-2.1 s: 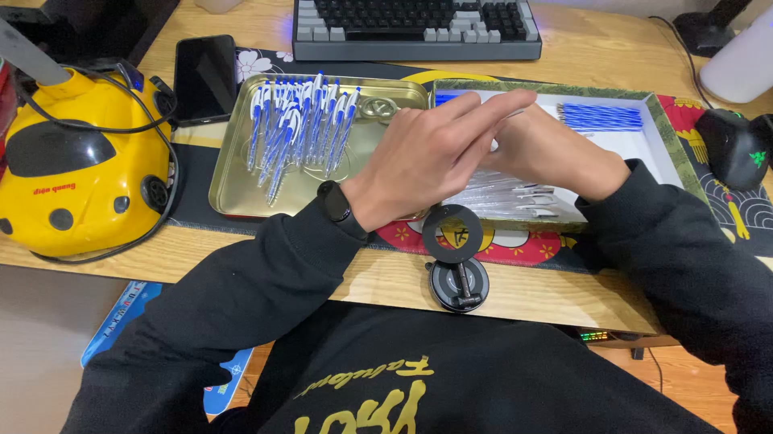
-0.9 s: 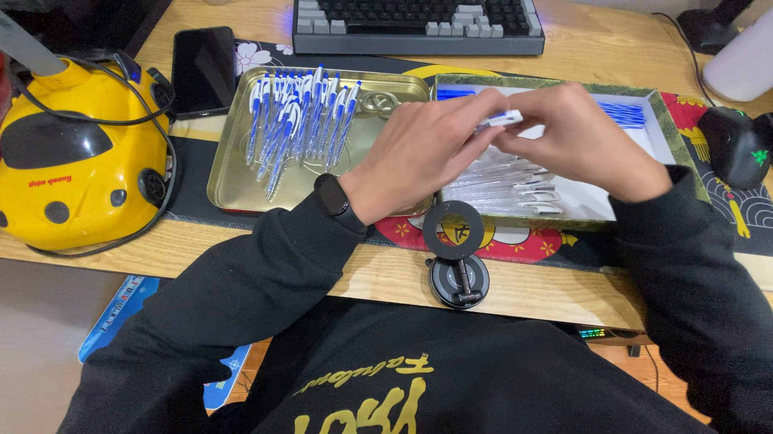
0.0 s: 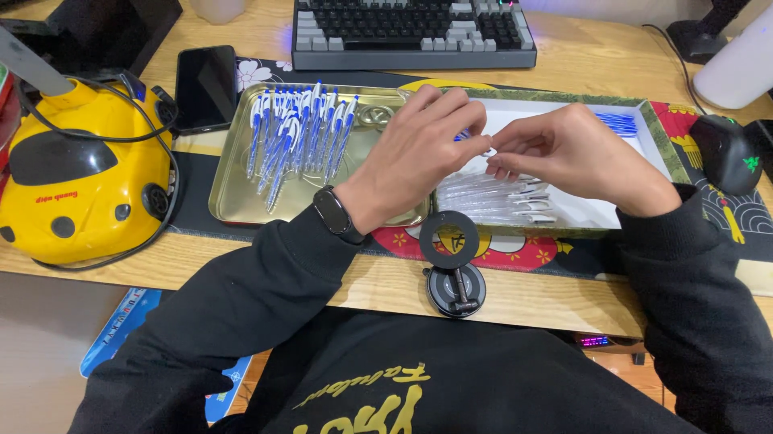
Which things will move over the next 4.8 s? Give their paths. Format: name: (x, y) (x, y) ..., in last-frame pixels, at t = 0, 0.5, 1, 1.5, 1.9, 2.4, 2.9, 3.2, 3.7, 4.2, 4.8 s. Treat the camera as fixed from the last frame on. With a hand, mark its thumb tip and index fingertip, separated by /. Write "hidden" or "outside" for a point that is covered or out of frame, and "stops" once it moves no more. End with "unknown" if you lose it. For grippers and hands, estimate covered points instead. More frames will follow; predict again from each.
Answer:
blue ink refill: hidden (531, 122) (590, 141) (597, 136) (587, 148) hidden hidden hidden hidden hidden hidden
small metal spring: hidden hidden hidden (582, 149) (582, 149) (582, 149) (582, 149) (582, 149) (605, 219) hidden hidden
left hand: (475, 132)/(482, 140) (450, 132)/(514, 111) (454, 130)/(501, 118) (457, 133)/(504, 117) (460, 131)/(506, 117) (457, 133)/(504, 119) (464, 139)/(502, 122) (466, 139)/(503, 124) (463, 137)/(499, 120) (465, 139)/(499, 122) (468, 141)/(502, 122)
right hand: (492, 165)/(486, 162) (540, 121)/(529, 134) (643, 137)/(632, 139) (647, 122)/(643, 132) (609, 148)/(607, 149) (605, 151)/(599, 143) (557, 193)/(544, 182) (557, 200)/(546, 192) (617, 226)/(611, 228) (572, 168)/(563, 152) (590, 164)/(599, 164)

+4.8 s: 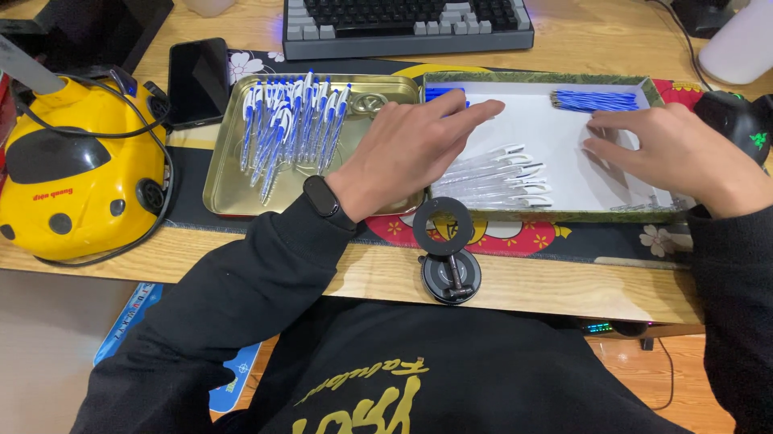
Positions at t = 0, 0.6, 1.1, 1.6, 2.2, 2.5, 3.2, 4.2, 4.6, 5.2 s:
clear pen barrel with white clip: hidden (483, 126) (465, 128) (469, 122) (502, 121) (505, 125) (509, 146) (496, 155) (491, 157) hidden
blue ink refill: hidden (576, 115) hidden hidden (594, 117) stops
left hand: (459, 125)/(493, 103) (476, 136)/(491, 109) (476, 127)/(481, 132) (474, 106)/(488, 119) (482, 137)/(496, 118) (491, 145)/(495, 130) (496, 154)/(497, 153) (492, 168)/(463, 175) (492, 157)/(459, 177) (435, 91)/(428, 110)
right hand: (588, 145)/(598, 145) (592, 130)/(588, 128) (481, 157)/(474, 141) (489, 152)/(483, 150) (644, 176)/(627, 186) (678, 185)/(649, 191) (650, 196)/(653, 212) (500, 150)/(494, 155) (493, 150)/(489, 156) (475, 172)/(458, 167)

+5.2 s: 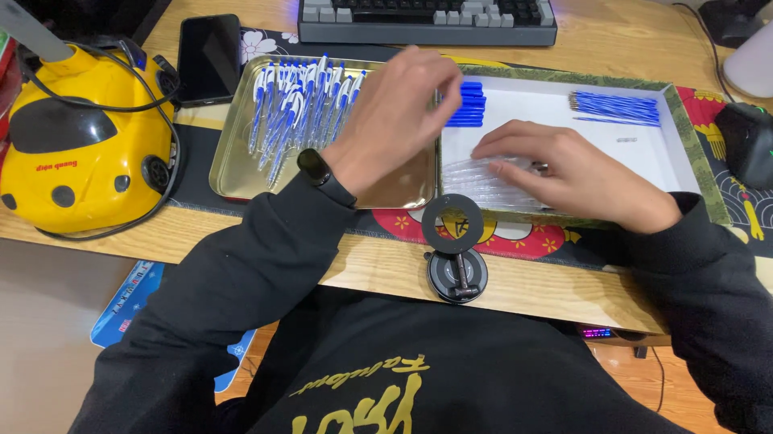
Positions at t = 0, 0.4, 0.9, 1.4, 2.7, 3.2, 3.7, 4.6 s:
small metal spring: (626, 140) (626, 140) (626, 140) hidden (614, 131) (651, 195) hidden hidden
left hand: (455, 83)/(446, 103) (425, 73)/(428, 78) (429, 81)/(431, 89) (428, 85)/(435, 91) (428, 92)/(424, 113) (429, 92)/(427, 113) (430, 92)/(428, 111) (413, 108)/(408, 115)
right hand: (491, 169)/(472, 163) (510, 140)/(488, 139) (649, 89)/(646, 88) (634, 131)/(630, 125) (617, 135)/(611, 133) (658, 198)/(653, 200) (649, 203)/(666, 216) (603, 171)/(604, 176)

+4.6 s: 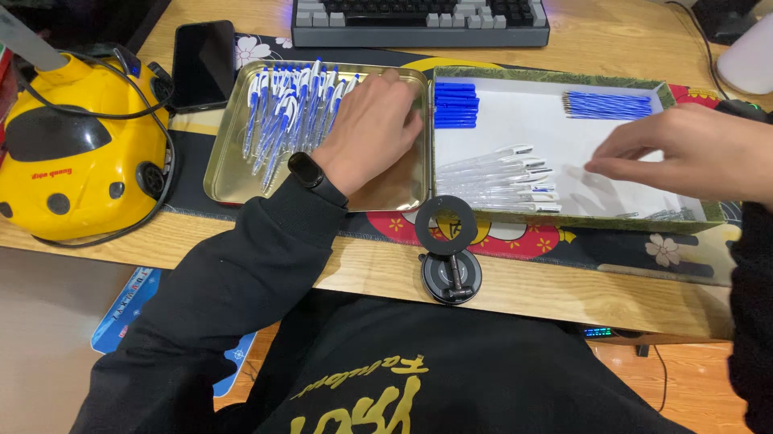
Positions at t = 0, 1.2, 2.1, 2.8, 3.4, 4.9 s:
blue and white click pen: hidden hidden (362, 96) (455, 68) (494, 105) (489, 97)
left hand: (406, 110)/(402, 118) (389, 104)/(366, 112) (346, 104)/(353, 91) (426, 101)/(467, 51) (477, 122)/(465, 127) (452, 139)/(482, 87)
right hand: (595, 170)/(597, 175) (522, 141)/(529, 156) (524, 142)/(530, 154) (528, 137)/(515, 131) (476, 174)/(458, 171) (462, 154)/(475, 177)

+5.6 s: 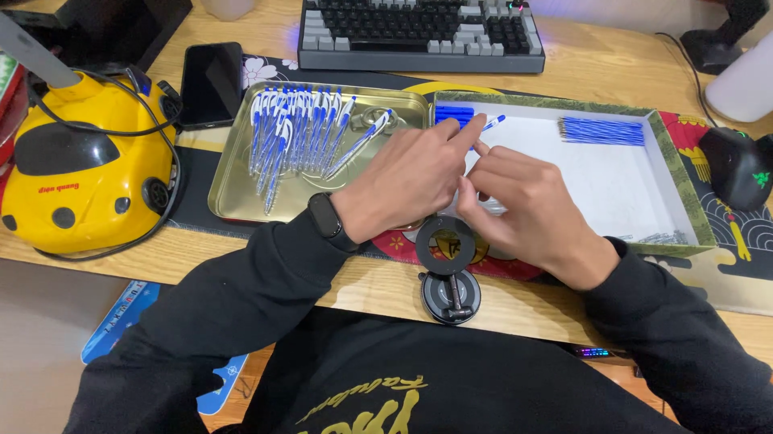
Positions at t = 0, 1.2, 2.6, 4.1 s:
blue and white click pen: (486, 127) (505, 144) (444, 160) hidden
left hand: (457, 172)/(482, 119) (486, 157)/(518, 130) (462, 120)/(488, 96) (466, 131)/(494, 108)
right hand: (460, 178)/(478, 201) (526, 115)/(542, 177) (458, 156)/(458, 156) (452, 156)/(455, 154)

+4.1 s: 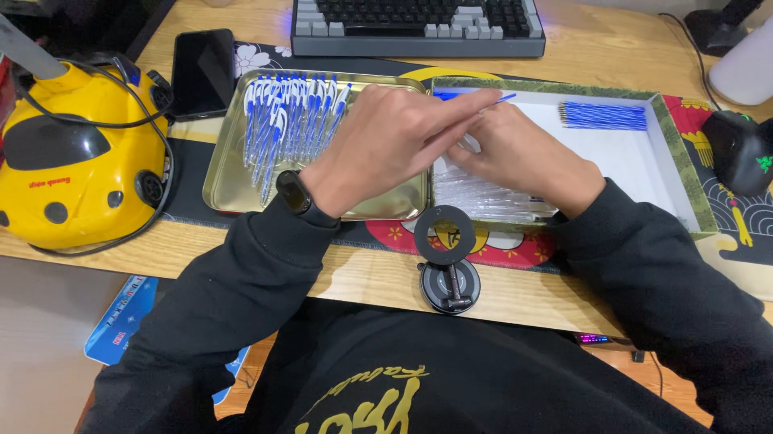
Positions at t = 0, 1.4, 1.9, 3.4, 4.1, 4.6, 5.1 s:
blue ink refill: (504, 99) (518, 148) (505, 138) (624, 140) (607, 129) hidden hidden
left hand: (468, 120)/(497, 95) (479, 156)/(509, 143) (474, 146)/(495, 136) (474, 148)/(480, 150) (474, 151)/(486, 147) (480, 152)/(474, 140) (467, 123)/(461, 141)
right hand: (453, 145)/(456, 143) (498, 150)/(500, 143) (509, 106)/(499, 122) (642, 140)/(651, 140) (613, 128)/(613, 132) (544, 124)/(533, 134) (478, 161)/(490, 145)

